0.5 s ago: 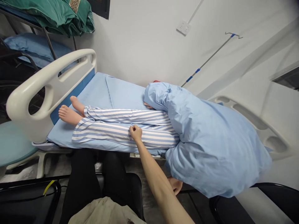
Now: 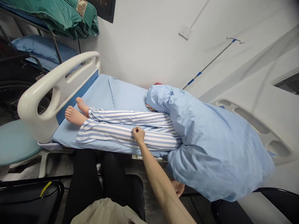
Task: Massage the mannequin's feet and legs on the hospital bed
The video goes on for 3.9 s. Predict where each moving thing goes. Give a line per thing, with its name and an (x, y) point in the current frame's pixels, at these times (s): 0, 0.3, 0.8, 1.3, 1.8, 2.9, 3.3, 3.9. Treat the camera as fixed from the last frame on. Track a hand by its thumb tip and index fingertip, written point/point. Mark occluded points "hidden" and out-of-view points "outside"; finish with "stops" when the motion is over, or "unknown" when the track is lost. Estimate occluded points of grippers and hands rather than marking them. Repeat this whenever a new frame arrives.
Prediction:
right hand: (135, 128)/(136, 132) (135, 128)/(136, 132) (135, 128)/(136, 133) (135, 128)/(136, 133) (135, 128)/(136, 133) (135, 128)/(136, 132) (135, 128)/(136, 132) (110, 108)/(112, 113)

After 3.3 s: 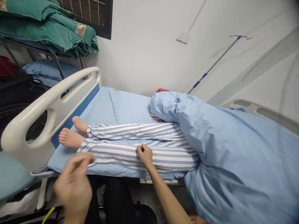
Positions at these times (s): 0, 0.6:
left hand: (87, 139)/(88, 143) (105, 124)/(106, 126)
right hand: (139, 147)/(142, 152) (109, 125)/(112, 131)

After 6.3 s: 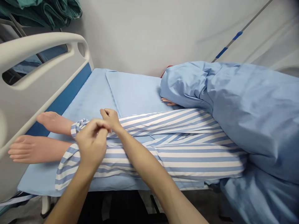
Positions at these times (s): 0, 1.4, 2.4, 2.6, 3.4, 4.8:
left hand: (100, 121)/(100, 119) (116, 108)/(118, 112) (129, 108)/(132, 112) (131, 108)/(133, 112) (140, 106)/(142, 113) (169, 102)/(170, 108)
right hand: (102, 110)/(107, 118) (120, 103)/(120, 112) (133, 102)/(136, 110) (137, 103)/(139, 111) (146, 101)/(149, 109) (175, 98)/(174, 106)

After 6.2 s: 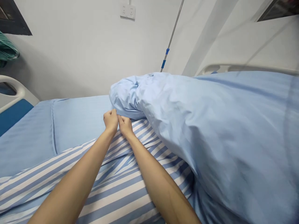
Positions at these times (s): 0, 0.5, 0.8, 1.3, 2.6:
left hand: (115, 113)/(117, 118) (126, 119)/(127, 122) (127, 117)/(128, 122) (130, 118)/(130, 124) outside
right hand: (120, 116)/(120, 124) (128, 113)/(128, 119) (131, 114)/(131, 120) (134, 115)/(134, 120) (114, 128)/(115, 131)

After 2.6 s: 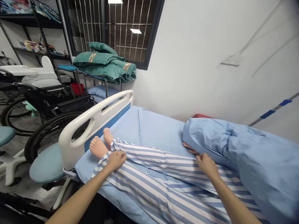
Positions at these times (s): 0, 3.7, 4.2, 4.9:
right hand: (198, 156)/(200, 158) (126, 155)/(123, 157) (135, 157)/(133, 158) (145, 162)/(140, 164)

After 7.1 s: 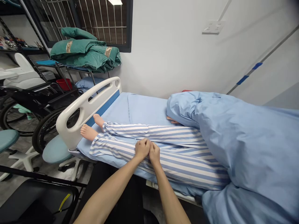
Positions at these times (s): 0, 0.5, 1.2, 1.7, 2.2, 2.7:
left hand: (147, 140)/(148, 145) (149, 143)/(149, 147) (157, 145)/(158, 150) (166, 146)/(168, 151) (174, 146)/(174, 153) (177, 149)/(179, 154)
right hand: (150, 142)/(149, 148) (155, 143)/(155, 150) (162, 143)/(164, 151) (172, 144)/(171, 151) (182, 148)/(178, 154) (189, 148)/(185, 155)

